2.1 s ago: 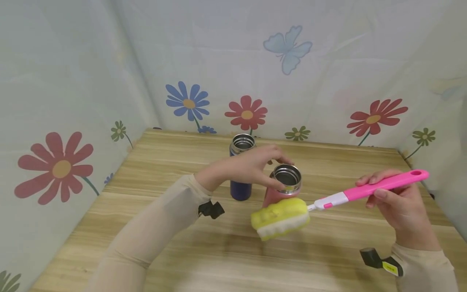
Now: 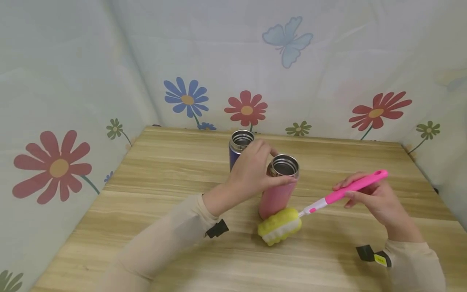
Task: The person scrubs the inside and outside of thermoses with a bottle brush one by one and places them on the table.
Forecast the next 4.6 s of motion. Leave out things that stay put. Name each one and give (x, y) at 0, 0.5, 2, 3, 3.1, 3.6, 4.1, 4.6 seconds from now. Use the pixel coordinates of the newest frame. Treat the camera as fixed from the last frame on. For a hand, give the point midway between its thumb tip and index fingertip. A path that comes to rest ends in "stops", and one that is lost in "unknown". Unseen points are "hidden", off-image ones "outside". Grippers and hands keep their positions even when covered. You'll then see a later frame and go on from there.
pink thermos: (277, 188) (277, 188) (279, 189) (286, 181) (287, 180) (290, 175) (292, 174) (292, 171)
pink-handled bottle brush with yellow sponge: (323, 203) (323, 202) (359, 197) (351, 197) (351, 197) (361, 196) (379, 201) (369, 204)
left hand: (279, 169) (275, 167) (270, 190) (277, 180) (278, 177) (281, 167) (283, 163) (283, 159)
right hand: (336, 190) (335, 190) (367, 188) (356, 188) (357, 188) (368, 186) (391, 186) (381, 193)

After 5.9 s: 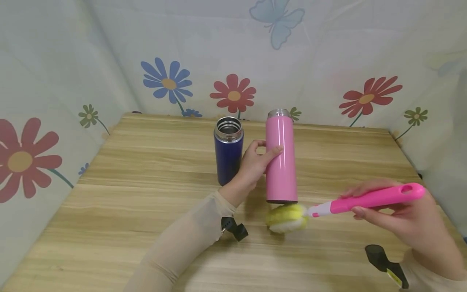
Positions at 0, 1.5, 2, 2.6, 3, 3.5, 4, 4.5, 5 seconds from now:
pink thermos: (281, 157) (281, 155) (282, 156) (282, 156) (283, 154) (284, 152) (289, 148) (294, 144) (300, 147)
pink-handled bottle brush with yellow sponge: (341, 206) (349, 201) (328, 204) (336, 201) (348, 197) (359, 190) (354, 193) (349, 194) (344, 195)
left hand: (270, 145) (269, 144) (270, 145) (271, 144) (271, 143) (274, 141) (278, 143) (285, 142) (289, 145)
right hand: (344, 206) (352, 200) (332, 203) (336, 200) (350, 196) (360, 183) (355, 186) (349, 188) (345, 187)

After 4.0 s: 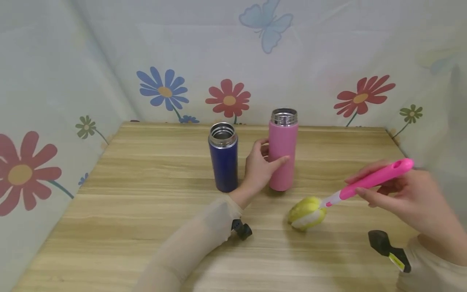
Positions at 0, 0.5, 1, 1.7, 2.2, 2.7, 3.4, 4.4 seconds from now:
pink thermos: (282, 150) (288, 146) (294, 149) stops
pink-handled bottle brush with yellow sponge: (347, 193) (342, 194) (338, 195) (338, 196) (335, 195) (336, 194) (333, 193) (332, 193)
left hand: (273, 146) (280, 144) (285, 148) (281, 150) (264, 170) (234, 175) (213, 158) (221, 158)
right hand: (348, 187) (342, 189) (338, 187) (337, 189) (336, 188) (336, 186) (333, 184) (331, 184)

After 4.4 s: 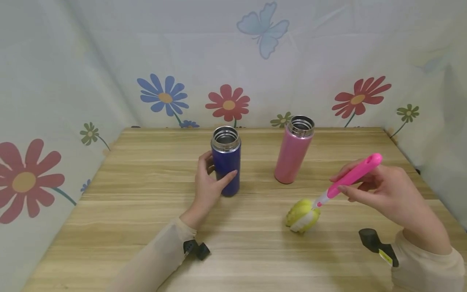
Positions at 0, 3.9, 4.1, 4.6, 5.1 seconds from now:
blue thermos: (227, 161) (258, 194) stops
pink-handled bottle brush with yellow sponge: (333, 191) (275, 123) (270, 138) (260, 172) (271, 144)
left hand: (222, 160) (252, 191) stops
right hand: (331, 183) (266, 124) (260, 137) (256, 163) (264, 135)

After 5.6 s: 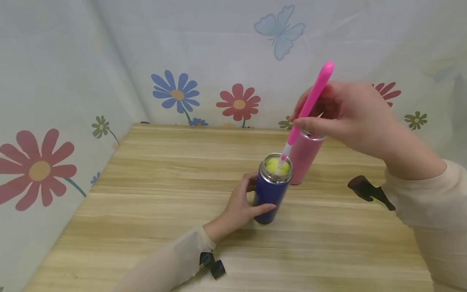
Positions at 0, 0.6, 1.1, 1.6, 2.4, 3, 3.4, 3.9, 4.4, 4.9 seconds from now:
pink-handled bottle brush with yellow sponge: (296, 131) (296, 131) (282, 158) (276, 168) (291, 144) (292, 133) (292, 132) (291, 135) (289, 144) (275, 167)
right hand: (291, 122) (291, 124) (275, 150) (270, 159) (284, 134) (287, 124) (287, 125) (287, 128) (281, 138) (269, 159)

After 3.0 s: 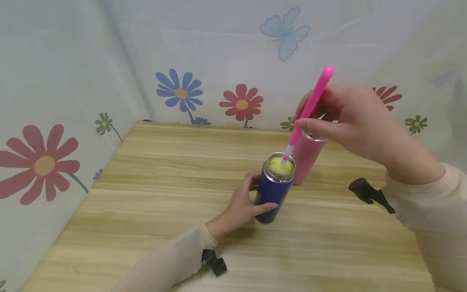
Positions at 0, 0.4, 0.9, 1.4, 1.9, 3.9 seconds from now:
pink-handled bottle brush with yellow sponge: (298, 132) (298, 131) (297, 134) (294, 143) (279, 166) (298, 129)
right hand: (293, 123) (292, 124) (292, 127) (286, 137) (273, 157) (293, 125)

